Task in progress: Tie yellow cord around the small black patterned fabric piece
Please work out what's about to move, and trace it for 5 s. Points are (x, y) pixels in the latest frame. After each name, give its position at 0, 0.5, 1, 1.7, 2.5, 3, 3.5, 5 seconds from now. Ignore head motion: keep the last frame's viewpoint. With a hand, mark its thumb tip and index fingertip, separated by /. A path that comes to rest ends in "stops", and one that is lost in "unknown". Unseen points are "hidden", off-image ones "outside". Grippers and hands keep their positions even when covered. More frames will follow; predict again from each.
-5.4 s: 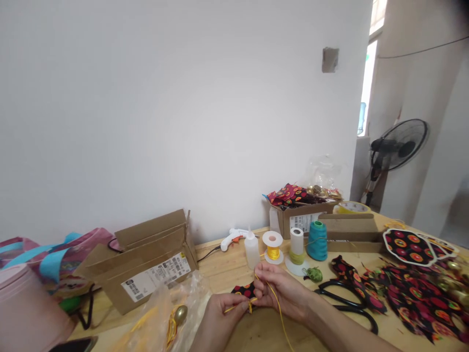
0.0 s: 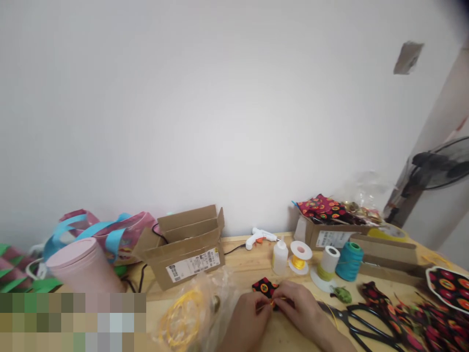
small black patterned fabric piece: (265, 289) (267, 287) (268, 285) (268, 285) (269, 282) (270, 283) (269, 283) (273, 283)
yellow cord: (272, 303) (272, 299) (273, 298) (273, 296) (268, 294) (267, 293) (270, 298) (279, 290)
left hand: (268, 303)/(276, 308) (270, 299)/(276, 309) (272, 297)/(277, 301) (270, 295)/(272, 301) (270, 293)/(269, 299) (274, 298)/(270, 283) (277, 301)/(276, 300) (274, 293)/(277, 297)
right hand: (276, 296)/(273, 302) (280, 296)/(278, 303) (281, 293)/(281, 297) (283, 288)/(272, 297) (277, 300)/(273, 302) (272, 299)/(268, 302) (276, 293)/(280, 304) (294, 269)/(294, 278)

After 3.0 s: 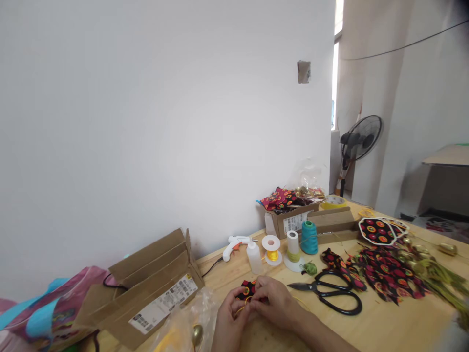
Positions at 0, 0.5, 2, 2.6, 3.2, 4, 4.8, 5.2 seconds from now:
small black patterned fabric piece: (248, 289) (246, 290) (250, 288) (251, 289) (253, 286) (253, 295) (253, 306) (257, 303)
yellow cord: (247, 301) (250, 305) (256, 293) (259, 295) (256, 293) (256, 297) (254, 308) (257, 304)
left hand: (253, 302)/(249, 289) (256, 304)/(256, 304) (252, 298)/(258, 300) (258, 300)/(261, 304) (254, 296)/(256, 298) (256, 300)/(259, 300) stops
right hand: (253, 304)/(250, 309) (254, 297)/(260, 306) (264, 267)/(267, 275) (262, 269)/(265, 277) (265, 264)/(268, 272) (256, 298)/(254, 302) (253, 297)/(259, 303) (255, 294)/(260, 302)

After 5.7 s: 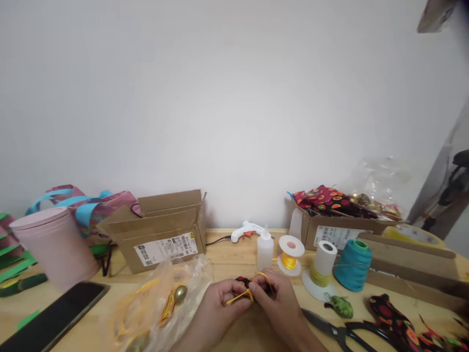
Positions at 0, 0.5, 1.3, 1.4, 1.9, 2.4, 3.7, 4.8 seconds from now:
left hand: (252, 299)/(250, 299) (249, 295)/(251, 304) (247, 295)/(255, 294) (246, 295)/(254, 292) (247, 296)/(251, 301) (246, 295)/(250, 302) (247, 296)/(250, 304) (245, 297)/(252, 309)
right hand: (252, 282)/(257, 297) (253, 281)/(258, 297) (253, 284)/(254, 299) (251, 286)/(253, 299) (253, 284)/(255, 298) (254, 284)/(255, 296) (271, 265)/(271, 276) (253, 292)/(251, 305)

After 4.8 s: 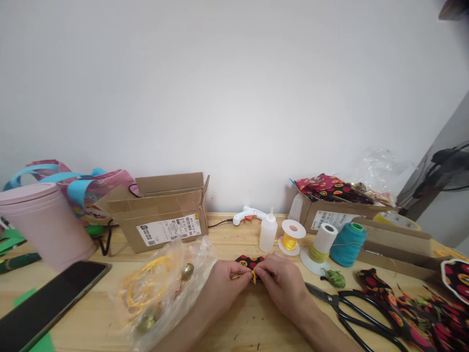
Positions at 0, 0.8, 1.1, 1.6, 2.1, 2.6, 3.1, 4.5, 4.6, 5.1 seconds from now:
small black patterned fabric piece: (251, 264) (249, 263) (259, 262) (253, 261) (252, 262) (254, 265) (254, 265) (255, 269) stops
left hand: (250, 272)/(257, 282) (252, 272)/(256, 279) (256, 276)/(257, 287) (254, 269)/(257, 276) (252, 269)/(250, 264) (257, 275)/(251, 268) (251, 277)/(251, 269) (256, 276)/(255, 285) (256, 275)/(255, 284) (259, 278)/(261, 283)
right hand: (258, 268)/(256, 278) (264, 275)/(247, 269) (258, 280)/(250, 283) (255, 275)/(253, 277) (256, 276)/(250, 277) (267, 269)/(266, 275) (255, 286)/(255, 277) (267, 256)/(266, 263) (268, 252)/(267, 259) (273, 246)/(271, 253)

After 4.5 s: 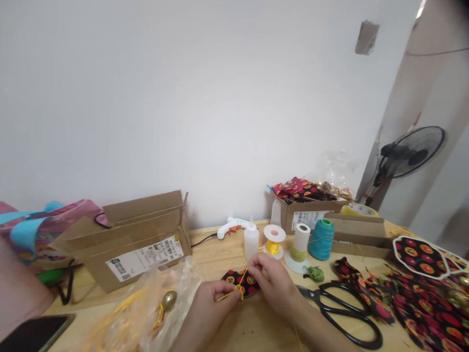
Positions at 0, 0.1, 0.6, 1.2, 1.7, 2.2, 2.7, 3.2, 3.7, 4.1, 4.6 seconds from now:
left hand: (242, 290)/(242, 301) (242, 289)/(243, 299) (245, 292)/(248, 297) (243, 288)/(247, 300) (245, 293)/(252, 301) (241, 290)/(245, 294) (244, 294)/(249, 296) (239, 286)/(246, 288) (241, 287)/(249, 293) (241, 287)/(248, 301) (238, 286)/(245, 292)
right hand: (252, 267)/(251, 274) (251, 263)/(251, 270) (254, 256)/(255, 263) (257, 253)/(257, 262) (255, 253)/(257, 261) (245, 272)/(242, 265) (240, 284)/(242, 290) (242, 278)/(245, 285) (245, 273)/(249, 282) (248, 269)/(252, 279) (248, 269)/(253, 279)

